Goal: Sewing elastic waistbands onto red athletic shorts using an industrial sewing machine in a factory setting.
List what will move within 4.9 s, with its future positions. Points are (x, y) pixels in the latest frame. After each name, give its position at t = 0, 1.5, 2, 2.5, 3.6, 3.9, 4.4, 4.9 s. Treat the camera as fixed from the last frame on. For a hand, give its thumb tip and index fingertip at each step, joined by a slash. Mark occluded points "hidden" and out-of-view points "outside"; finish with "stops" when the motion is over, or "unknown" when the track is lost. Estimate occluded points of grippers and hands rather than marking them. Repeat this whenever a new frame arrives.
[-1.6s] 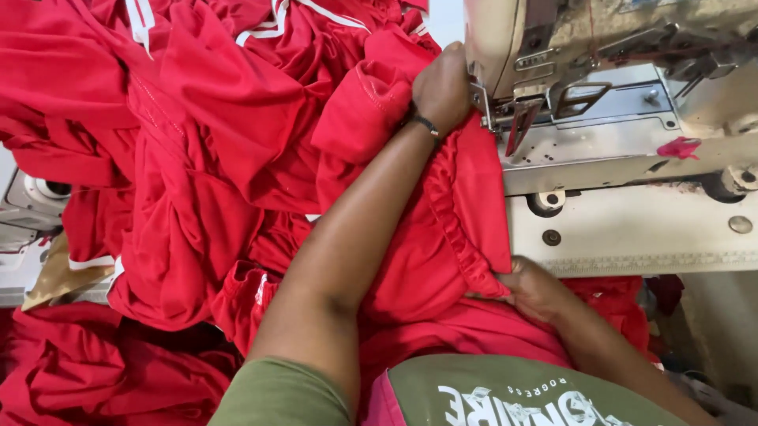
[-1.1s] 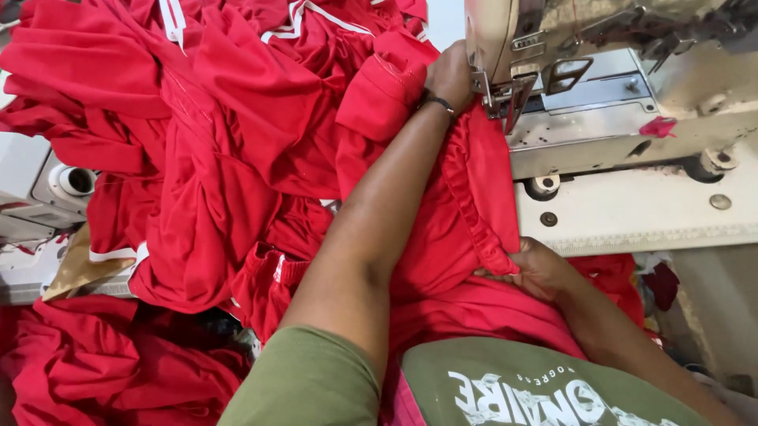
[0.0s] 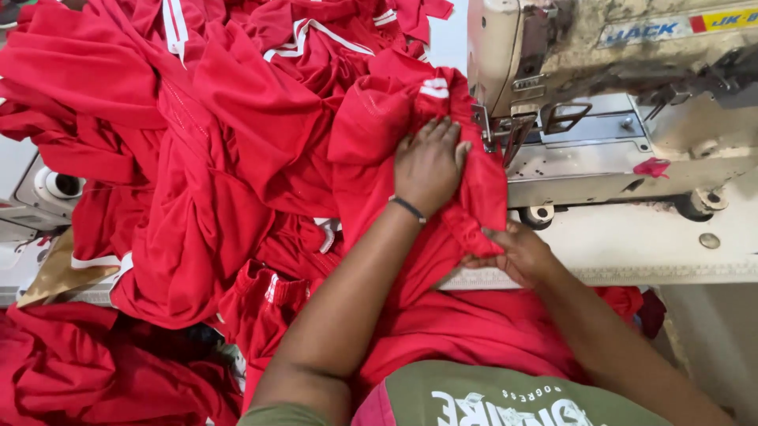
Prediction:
red shorts with white stripes: (409, 172) (414, 202) (417, 187) (407, 168) (411, 156) (387, 181) (409, 188) (415, 173)
left hand: (468, 144)/(459, 127) (476, 342)/(483, 332) (509, 211)/(456, 164) (505, 222)/(452, 153) (392, 137)/(413, 97) (315, 201)/(332, 198) (517, 247)/(510, 205) (467, 147)/(450, 114)
right hand: (481, 234)/(471, 234) (480, 306)/(463, 288) (476, 345)/(504, 351) (467, 296)/(476, 299) (397, 256)/(383, 225) (413, 250)/(398, 215) (467, 307)/(466, 307) (465, 262)/(458, 256)

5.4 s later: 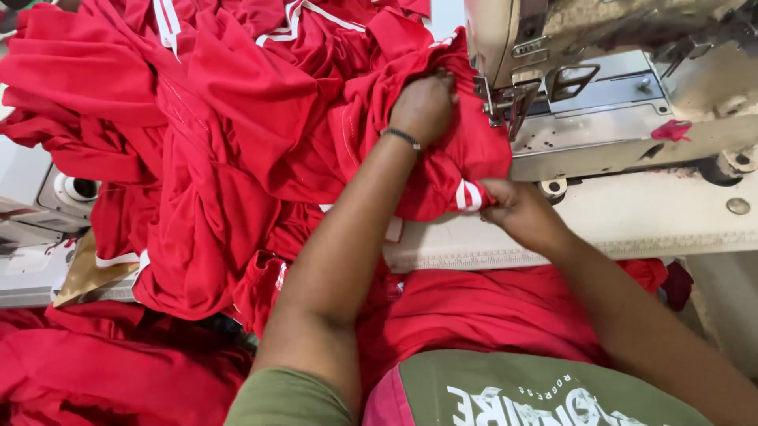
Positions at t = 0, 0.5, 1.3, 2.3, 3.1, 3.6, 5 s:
red shorts with white stripes: (415, 133) (408, 173) (428, 179) (417, 144) (416, 143) (417, 133) (406, 114)
left hand: (455, 94)/(446, 91) (380, 318)/(380, 295) (512, 165)/(456, 149) (473, 133)/(450, 115) (503, 174)/(468, 117) (501, 194)/(460, 125) (450, 94)/(457, 95)
right hand: (483, 214)/(472, 195) (422, 295)/(413, 286) (478, 331)/(493, 333) (459, 237)/(464, 239) (487, 283)/(505, 280) (480, 254)/(500, 252) unknown

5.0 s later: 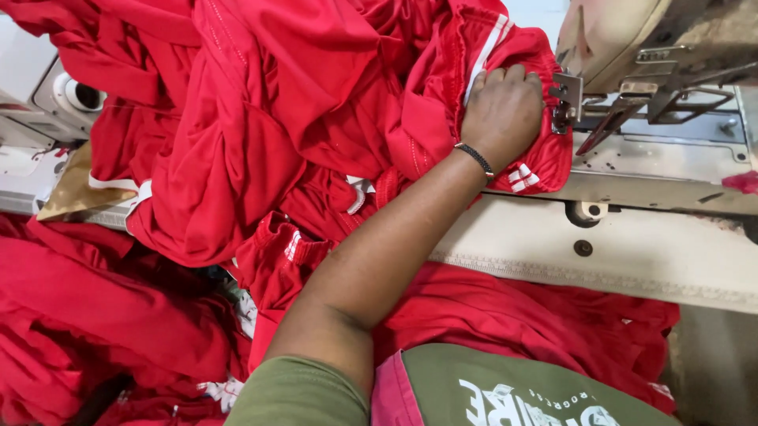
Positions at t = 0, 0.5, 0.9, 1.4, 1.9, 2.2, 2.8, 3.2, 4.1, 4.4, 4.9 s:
red shorts with white stripes: (468, 106) (473, 108) (472, 96) (467, 119) (480, 181) (497, 152) (490, 152) (477, 154) (489, 231) (491, 227) (438, 152)
left hand: (524, 95)/(528, 97) (527, 92)/(529, 95) (548, 109)/(530, 100) (502, 89)/(528, 77) (536, 181)/(528, 120) (536, 152)/(554, 92) (540, 167)/(562, 94) (564, 174)/(555, 161) (542, 418)/(529, 370) (453, 279)/(453, 169) (257, 56)/(260, 49)

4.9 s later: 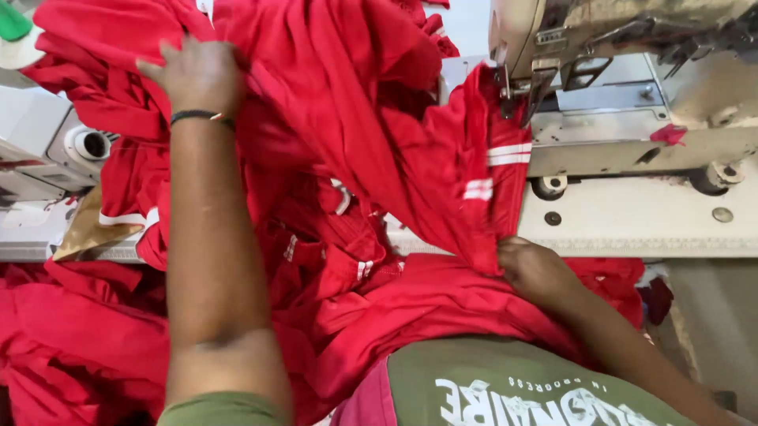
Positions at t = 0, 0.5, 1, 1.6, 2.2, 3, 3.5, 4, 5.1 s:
red shorts with white stripes: (397, 136) (405, 138) (399, 136) (393, 152) (409, 191) (377, 159) (387, 163) (375, 150) (379, 162)
left hand: (234, 69)/(236, 65) (531, 181)/(496, 136) (523, 154)/(470, 102) (515, 174)/(468, 100) (504, 325)/(469, 291) (191, 110)/(188, 111) (537, 209)/(522, 158) (525, 152)/(475, 94) (513, 172)/(471, 96)
right hand: (509, 269)/(497, 271) (506, 269)/(509, 270) (520, 258)/(520, 256) (500, 279)/(526, 270) (482, 266)/(481, 238) (491, 269)/(477, 261) (504, 271)/(502, 268) (507, 244)/(513, 246) (493, 237)/(506, 233)

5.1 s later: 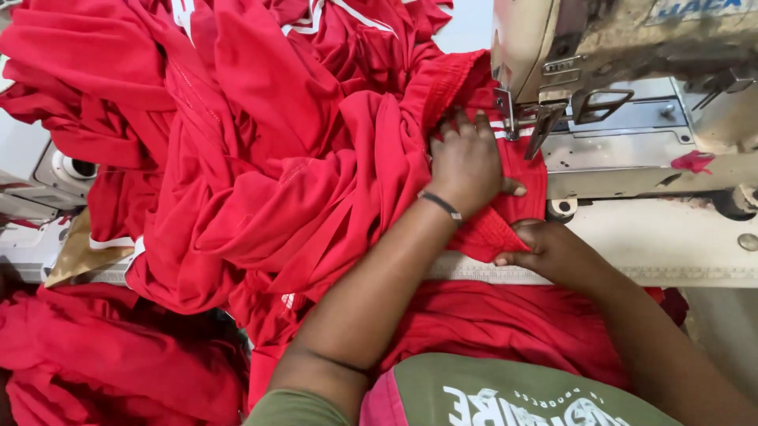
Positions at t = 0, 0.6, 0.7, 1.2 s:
red shorts with white stripes: (379, 183) (391, 197) (389, 183) (393, 198)
left hand: (523, 195)/(478, 114) (537, 203)/(491, 132) (534, 183)/(482, 115) (523, 199)/(484, 139)
right hand: (501, 263)/(515, 258) (517, 285)/(520, 283) (522, 282)/(522, 279) (502, 259)/(524, 256)

